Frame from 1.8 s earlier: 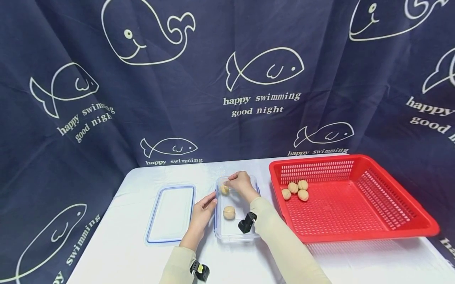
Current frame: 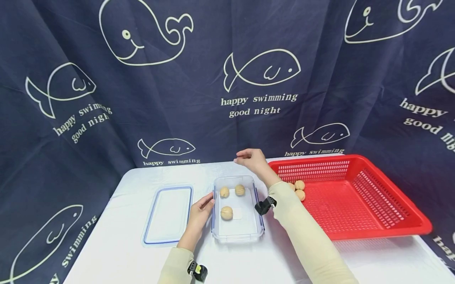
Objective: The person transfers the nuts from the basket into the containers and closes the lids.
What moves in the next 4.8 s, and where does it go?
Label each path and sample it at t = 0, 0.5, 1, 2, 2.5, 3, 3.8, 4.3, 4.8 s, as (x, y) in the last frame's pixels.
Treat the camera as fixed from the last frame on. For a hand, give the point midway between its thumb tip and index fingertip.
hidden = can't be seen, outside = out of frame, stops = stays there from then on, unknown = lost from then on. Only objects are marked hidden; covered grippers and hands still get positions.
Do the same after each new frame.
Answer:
right hand: (240, 159) (254, 156) (270, 154) (299, 160) (306, 166) (309, 174) (304, 187) (303, 188) (303, 184)

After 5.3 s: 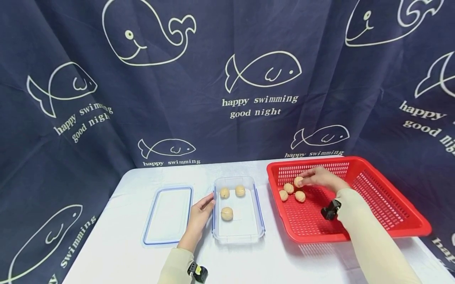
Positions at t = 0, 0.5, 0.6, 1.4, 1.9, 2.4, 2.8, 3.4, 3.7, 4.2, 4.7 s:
tan walnut: (299, 181) (295, 175) (295, 174) (285, 165) (274, 160) (257, 158) (242, 157) (225, 164) (221, 172) (220, 183) (222, 191)
right hand: (303, 182) (301, 175) (300, 174) (290, 164) (280, 158) (263, 157) (247, 157) (230, 165) (225, 172) (225, 183) (226, 190)

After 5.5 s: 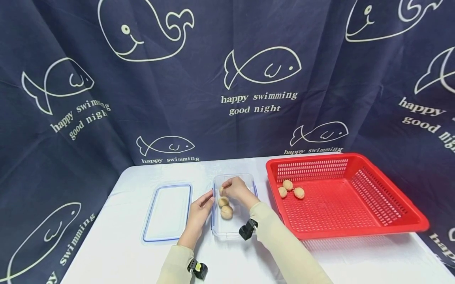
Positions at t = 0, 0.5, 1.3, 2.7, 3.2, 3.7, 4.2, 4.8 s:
right hand: (226, 191) (227, 175) (253, 161) (299, 165) (304, 179) (304, 190) stops

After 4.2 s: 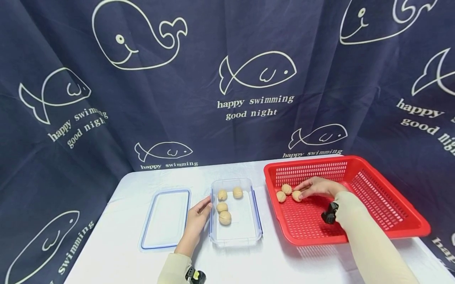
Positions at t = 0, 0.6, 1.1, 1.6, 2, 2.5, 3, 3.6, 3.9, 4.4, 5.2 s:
tan walnut: (297, 196) (297, 194) (297, 187) (294, 181) (292, 174) (283, 166) (270, 165) (251, 170) (243, 174) (229, 187) (221, 207)
right hand: (301, 195) (301, 194) (302, 187) (300, 180) (297, 173) (288, 165) (276, 165) (257, 169) (248, 174) (234, 187) (226, 206)

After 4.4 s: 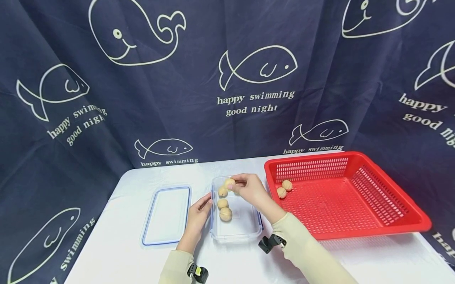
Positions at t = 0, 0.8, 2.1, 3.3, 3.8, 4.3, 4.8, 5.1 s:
tan walnut: (230, 184) (222, 204) (223, 231) stops
right hand: (234, 184) (226, 203) (229, 224) (244, 184) (269, 162) (282, 158) (290, 160) (292, 166)

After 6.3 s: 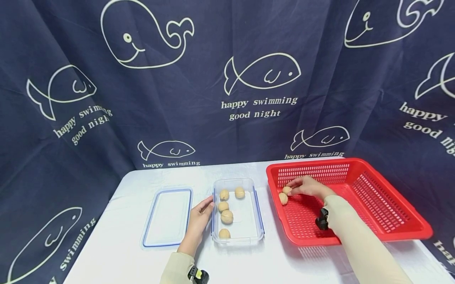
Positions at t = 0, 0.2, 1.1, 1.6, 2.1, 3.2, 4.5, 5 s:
tan walnut: (287, 191) (287, 191) (289, 186) (291, 177) (289, 170) (259, 165) (225, 181) (227, 187)
right hand: (292, 192) (293, 192) (294, 186) (297, 177) (295, 171) (265, 165) (229, 181) (232, 188)

